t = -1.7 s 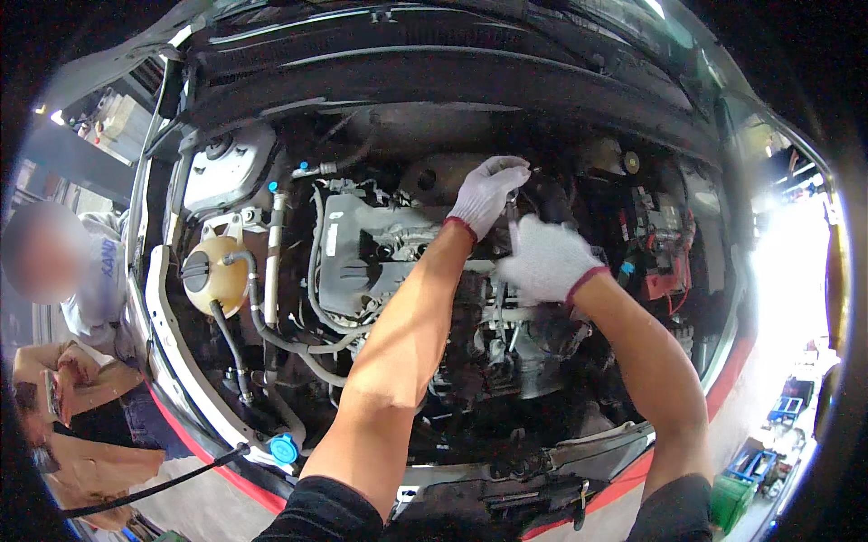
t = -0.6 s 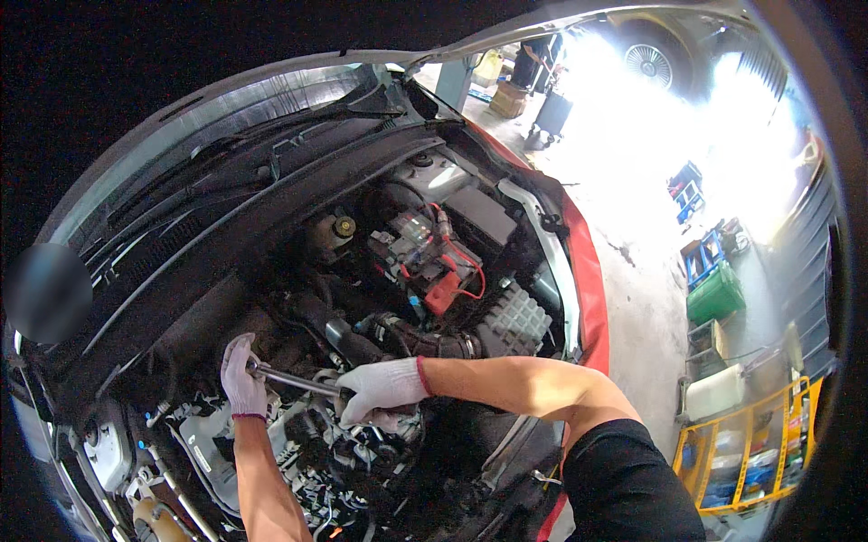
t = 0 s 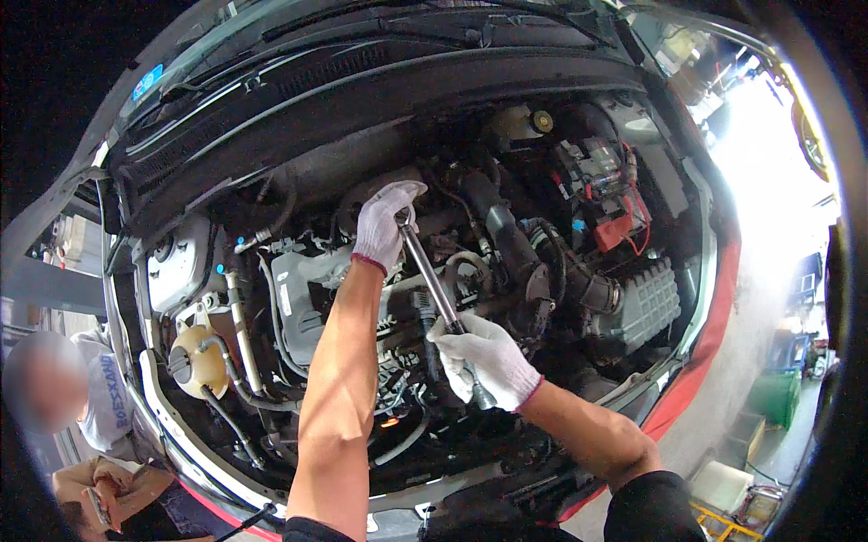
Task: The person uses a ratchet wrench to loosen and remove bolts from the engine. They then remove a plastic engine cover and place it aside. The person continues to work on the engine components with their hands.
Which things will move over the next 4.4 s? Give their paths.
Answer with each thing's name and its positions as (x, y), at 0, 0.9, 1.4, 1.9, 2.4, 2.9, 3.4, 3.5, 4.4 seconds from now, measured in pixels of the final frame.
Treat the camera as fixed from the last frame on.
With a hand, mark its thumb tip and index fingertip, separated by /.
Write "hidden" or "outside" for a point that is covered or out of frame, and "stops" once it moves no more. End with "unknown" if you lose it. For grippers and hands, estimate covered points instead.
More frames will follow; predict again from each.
long chrome ratchet wrench: (434, 287) (454, 210) (441, 215) (432, 216) (392, 302) (371, 264) (379, 236) (423, 195) (400, 287)
chrome socket extension bar: hidden (360, 212) (357, 219) (360, 241) hidden hidden hidden hidden hidden
left hand: (403, 188)/(417, 185) (338, 143)/(351, 140) (332, 164)/(341, 158) (338, 196)/(348, 191) (363, 210)/(372, 205) (355, 208)/(358, 200) (353, 201)/(358, 197) (368, 197)/(374, 193) (350, 197)/(364, 199)
right hand: (437, 339)/(432, 338) (523, 261)/(517, 227) (502, 252)/(497, 224) (489, 228)/(480, 209) (412, 363)/(433, 332) (398, 271)/(404, 256) (400, 254)/(409, 246) (431, 204)/(438, 196) (426, 348)/(433, 354)

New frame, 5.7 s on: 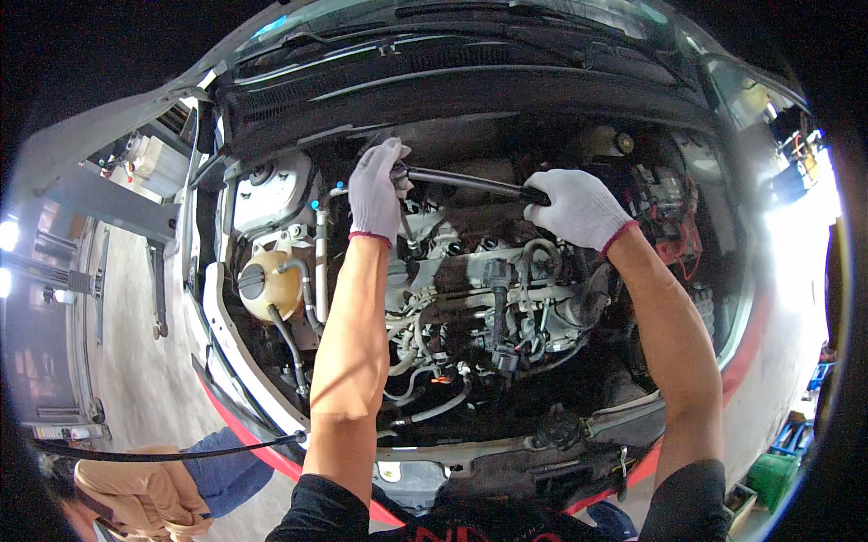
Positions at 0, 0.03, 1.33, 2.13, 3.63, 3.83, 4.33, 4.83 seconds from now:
long chrome ratchet wrench: (475, 183) (477, 186) (426, 264) (575, 216) (657, 527) (580, 519) (569, 523) (465, 499)
chrome socket extension bar: (404, 224) (410, 225) hidden hidden (550, 516) (562, 490) (531, 466) (462, 487)
left hand: (391, 146)/(399, 145) (394, 150)/(403, 148) (385, 191)/(396, 202) (553, 154)/(541, 116) outside/(533, 541) (554, 536)/(538, 530) outside (468, 537)/(451, 537)
right hand: (531, 210)/(535, 193) (533, 212)/(535, 195) (448, 312)/(452, 323) (578, 268)/(583, 257) (698, 481)/(675, 502) (624, 476)/(601, 474) (623, 483)/(615, 496) (633, 480)/(634, 466)

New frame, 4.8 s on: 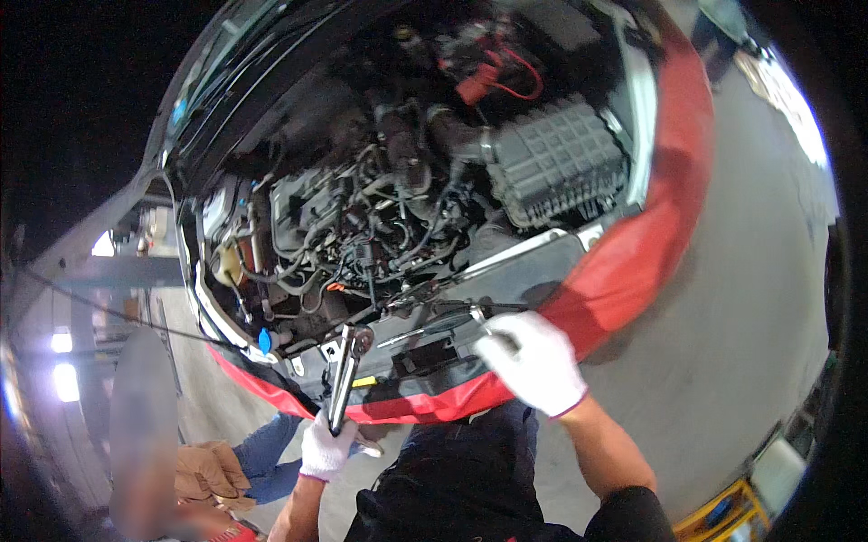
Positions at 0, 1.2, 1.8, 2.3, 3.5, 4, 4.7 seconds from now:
long chrome ratchet wrench: (346, 382) (342, 352) (347, 354) (346, 354) (342, 355) (343, 353) (348, 383)
chrome socket extension bar: (339, 369) (334, 340) (342, 338) (341, 339) (340, 343) (338, 344) (353, 378)
left hand: (351, 423)/(340, 424) (354, 393)/(347, 391) (355, 393)/(346, 391) (352, 394)/(344, 393) (339, 390)/(330, 382) (336, 391)/(327, 384) (328, 391)/(327, 382)
right hand: (486, 348)/(492, 331) (546, 266)/(555, 264) (546, 266)/(555, 261) (546, 265)/(555, 261) (553, 259)/(559, 248) (557, 256)/(563, 246) (557, 252)/(562, 239)

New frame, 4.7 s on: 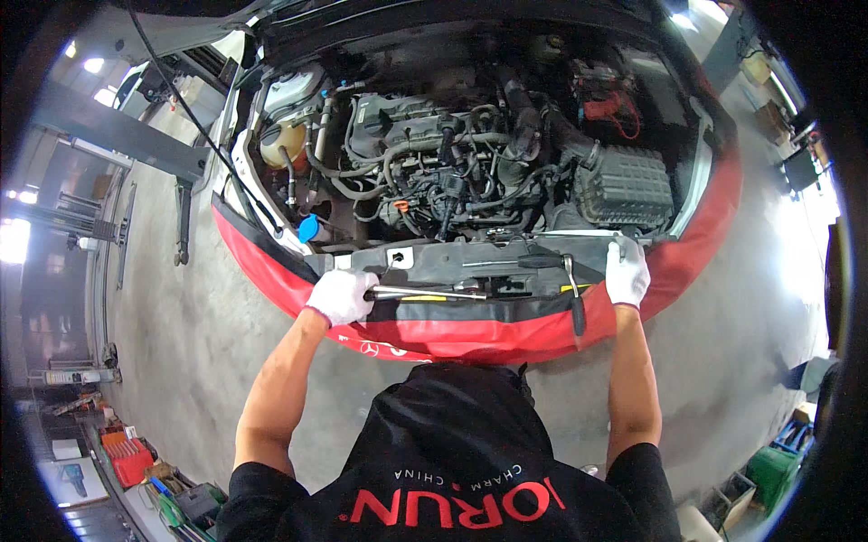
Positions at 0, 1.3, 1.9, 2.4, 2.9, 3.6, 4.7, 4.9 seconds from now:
long chrome ratchet wrench: (410, 293) (399, 273) stops
chrome socket extension bar: (420, 289) (369, 273) stops
black ignition coil: (450, 192) (450, 192) (444, 183) (441, 131) (443, 132) (447, 166) (411, 114) (412, 109)
black ignition coil: hidden hidden hidden (459, 168) (459, 168) (479, 175) (465, 114) (462, 122)
left hand: (371, 300)/(370, 291) (394, 243)/(380, 243) (446, 172)/(426, 170) (426, 123)/(434, 135) (425, 141)/(424, 147) (450, 162)/(439, 164) (403, 119)/(405, 107) (407, 116)/(405, 108)
right hand: (616, 245)/(620, 238) (615, 248)/(621, 242) (496, 193)/(503, 193) (471, 169)/(495, 172) (475, 173)/(486, 173) (471, 180)/(484, 200) (466, 120)/(465, 120) (467, 142)/(477, 152)

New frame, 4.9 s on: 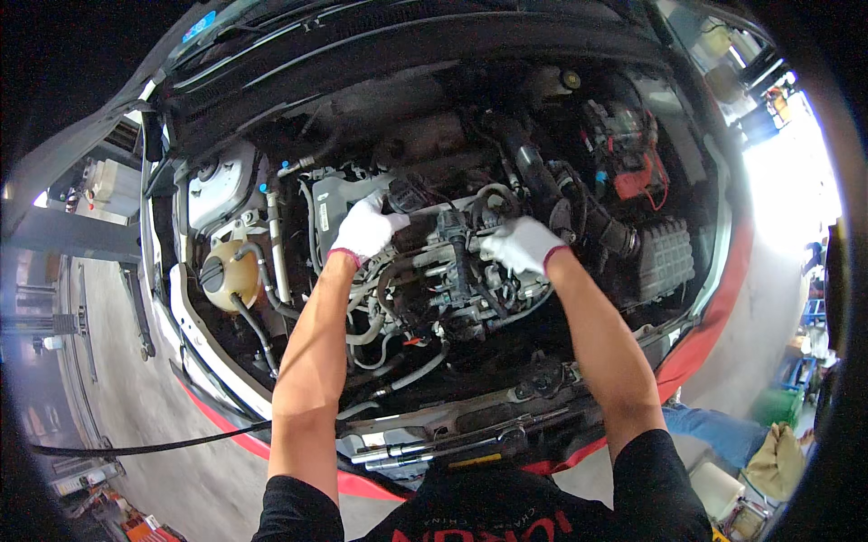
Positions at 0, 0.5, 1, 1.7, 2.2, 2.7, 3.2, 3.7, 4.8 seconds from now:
black ignition coil: (403, 198) (478, 315) (472, 318) (479, 316) (397, 194) (369, 177) (366, 183) (348, 196) (372, 205)
black ignition coil: (453, 228) (458, 224) (465, 162) (453, 155) stops
black ignition coil: (482, 223) (475, 249) (468, 274) (457, 261) (499, 151) hidden hidden hidden (478, 164)
left hand: (404, 218)/(394, 199) (477, 327)/(462, 307) (498, 330)/(460, 326) (509, 329)/(467, 323) (404, 209)/(390, 191) (396, 191)/(387, 173) (377, 201)/(371, 178) (317, 191)/(328, 191) (369, 215)/(382, 201)
right hand: (486, 245)/(496, 251) (458, 239)/(470, 209) (479, 140)/(473, 159) (472, 277)/(468, 257) (460, 134)/(483, 142) (368, 168)/(382, 154) (378, 177)/(384, 170) (386, 183)/(402, 182) (468, 213)/(469, 205)

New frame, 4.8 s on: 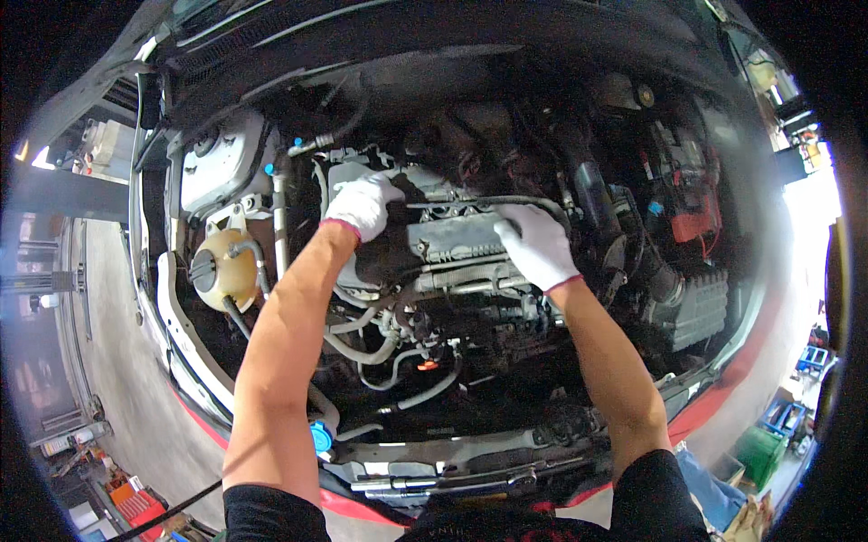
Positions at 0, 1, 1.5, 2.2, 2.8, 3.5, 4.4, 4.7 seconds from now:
black ignition coil: (468, 165) (456, 148) (420, 224) (443, 204) (446, 152) (464, 170) (444, 188) (430, 213)
black ignition coil: (521, 171) hidden hidden (513, 154) (504, 150) (507, 155) (474, 175) (474, 187)
left hand: (384, 213)/(401, 197) (411, 188)/(396, 180) (405, 192)/(394, 183) (440, 223)/(434, 180) (471, 151)/(443, 135) (481, 175)/(455, 151) (441, 156)/(434, 177) (428, 221)/(428, 205)
right hand: (503, 228)/(503, 217) (454, 174)/(465, 144) (440, 223)/(424, 202) (495, 167)/(521, 135) (498, 167)/(527, 142) (498, 161)/(533, 153) (460, 200)/(472, 159) (460, 205)/(478, 172)

